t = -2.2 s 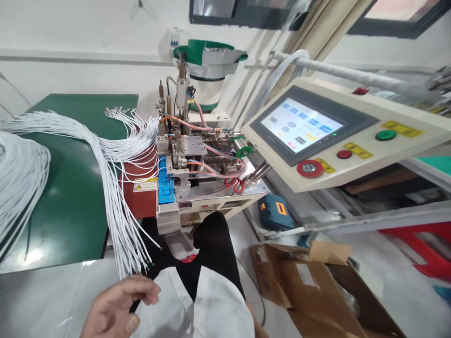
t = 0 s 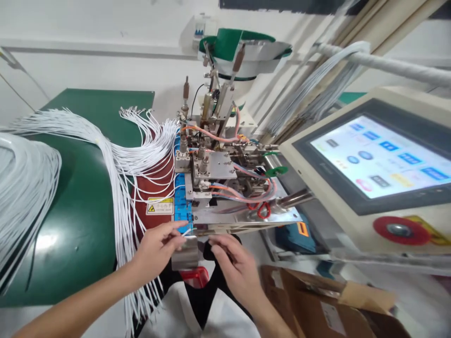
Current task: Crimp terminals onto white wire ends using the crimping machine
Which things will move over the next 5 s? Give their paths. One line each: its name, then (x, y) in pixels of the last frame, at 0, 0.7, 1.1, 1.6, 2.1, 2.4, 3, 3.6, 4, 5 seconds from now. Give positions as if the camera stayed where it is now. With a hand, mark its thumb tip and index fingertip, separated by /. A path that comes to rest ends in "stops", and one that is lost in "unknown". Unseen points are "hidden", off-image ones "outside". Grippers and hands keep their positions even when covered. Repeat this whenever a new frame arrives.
white wire: (180, 236) (178, 220) (177, 227) (153, 217) (152, 218) (147, 225) (149, 221) (149, 220) (146, 227) (150, 220)
left hand: (181, 237)/(186, 224) (190, 220)/(192, 219) (189, 223)/(191, 231) (189, 222)/(190, 229) (186, 224)/(190, 226) (186, 235)/(189, 241) (187, 225)/(186, 230) (188, 227)/(191, 230) (186, 235)/(191, 241) (190, 223)/(192, 224)
right hand: (216, 250)/(210, 242) (201, 215)/(197, 216) (195, 219)/(193, 227) (193, 217)/(192, 223) (192, 219)/(189, 223) (193, 227)/(191, 233) (190, 220)/(188, 222) (192, 222)/(192, 224) (196, 229)/(196, 235) (198, 220)/(196, 226)

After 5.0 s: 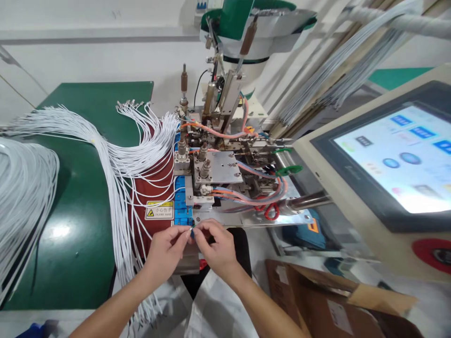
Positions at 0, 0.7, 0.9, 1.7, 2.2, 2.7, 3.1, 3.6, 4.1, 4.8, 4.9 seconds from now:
white wire: (146, 231) (184, 223) (183, 224) (183, 223) (165, 213) stops
white wire: hidden hidden hidden hidden (167, 289) (187, 245) (147, 246) stops
left hand: (189, 232)/(192, 232) (175, 223)/(182, 224) (175, 223)/(182, 225) (173, 226)/(182, 224) (160, 273)/(156, 280) (179, 249)/(186, 244) (192, 246)/(194, 245) (188, 242)/(193, 243) (187, 245)/(191, 240) (187, 242)/(190, 245) (188, 241)/(191, 247)
right hand: (197, 229)/(196, 236) (200, 224)/(197, 228) (198, 220)/(196, 228) (204, 215)/(203, 228) (221, 223)/(214, 237) (209, 245)/(202, 241) (202, 239)/(198, 243) (199, 238)/(199, 241) (196, 235)/(197, 241) stops

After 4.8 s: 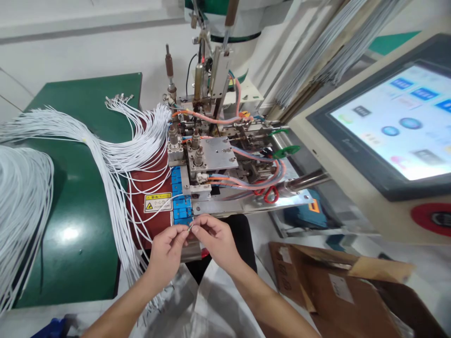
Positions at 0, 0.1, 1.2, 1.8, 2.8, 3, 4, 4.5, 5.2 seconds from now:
white wire: (147, 236) (146, 236) (147, 232) (151, 226) (153, 229) (150, 223) (185, 215) (183, 212) (183, 212)
left hand: (186, 231)/(190, 234) (186, 230)/(190, 235) (188, 234)/(192, 236) (187, 237)/(191, 242) (188, 244)/(194, 250) (185, 230)/(187, 232) (178, 221)/(184, 217) (173, 215)/(181, 215) (173, 216)/(181, 216)
right hand: (192, 227)/(193, 229) (192, 226)/(193, 229) (195, 229)/(198, 234) (194, 233)/(196, 237) (195, 242)/(196, 248) (194, 225)/(193, 235) (201, 213)/(198, 218) stops

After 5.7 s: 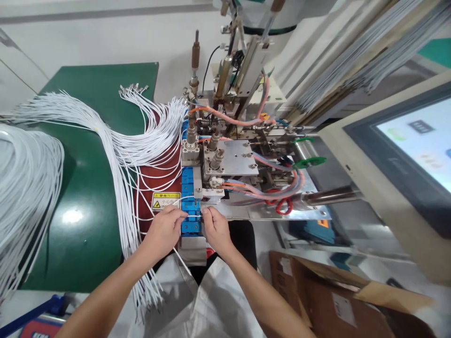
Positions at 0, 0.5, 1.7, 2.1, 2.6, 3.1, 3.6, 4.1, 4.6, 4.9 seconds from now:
white wire: (192, 216) (168, 210) stops
left hand: (181, 216)/(189, 216) (178, 230)/(186, 219) (199, 234)/(204, 240) (197, 230)/(202, 237) (196, 233)/(200, 234) (195, 228)/(198, 235) (193, 230)/(198, 231) (191, 229)/(193, 230) (192, 229)/(194, 214) (193, 227)/(193, 215)
right hand: (205, 209)/(207, 223) (224, 206)/(216, 216) (209, 232)/(207, 234) (205, 227)/(206, 233) (205, 231)/(203, 235) (204, 225)/(203, 232) (203, 228)/(199, 231) (200, 223)/(199, 233) (199, 222)/(198, 225) (203, 222)/(201, 227)

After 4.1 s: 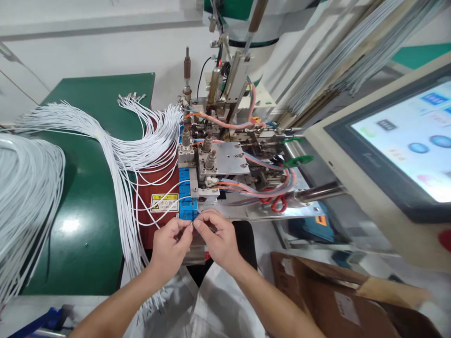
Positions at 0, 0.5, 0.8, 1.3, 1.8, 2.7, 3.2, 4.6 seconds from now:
white wire: (156, 223) (157, 219) (158, 219) (190, 214) (189, 214) (188, 213) (170, 191) (170, 191)
left hand: (189, 227)/(191, 229) (190, 227)/(192, 213) (191, 225)/(191, 215) (181, 219)/(188, 217) (181, 218)/(187, 219) (178, 224)/(185, 216) (156, 264)/(151, 274) (200, 224)/(203, 224)
right hand: (198, 221)/(197, 230) (197, 220)/(196, 223) (200, 220)/(198, 226) (204, 216)/(202, 220) (203, 211)/(201, 218) (210, 205)/(210, 217) (221, 210)/(218, 226) (209, 221)/(207, 228)

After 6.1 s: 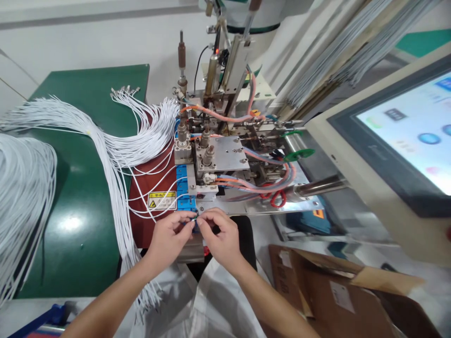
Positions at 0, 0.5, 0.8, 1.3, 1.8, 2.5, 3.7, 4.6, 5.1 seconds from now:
white wire: (150, 214) (188, 214) (188, 213) (188, 212) (168, 195) stops
white wire: hidden hidden hidden hidden hidden (198, 230) (151, 229) (153, 229) (147, 236)
left hand: (194, 222)/(196, 216) (180, 217)/(185, 217) stops
right hand: (201, 219)/(198, 226) (203, 213)/(201, 219) (202, 212)/(201, 218) (200, 206)/(201, 219) (225, 205)/(219, 218) (217, 226)/(212, 225) (204, 223)/(202, 227) (206, 222)/(203, 227) (202, 231)/(202, 236)

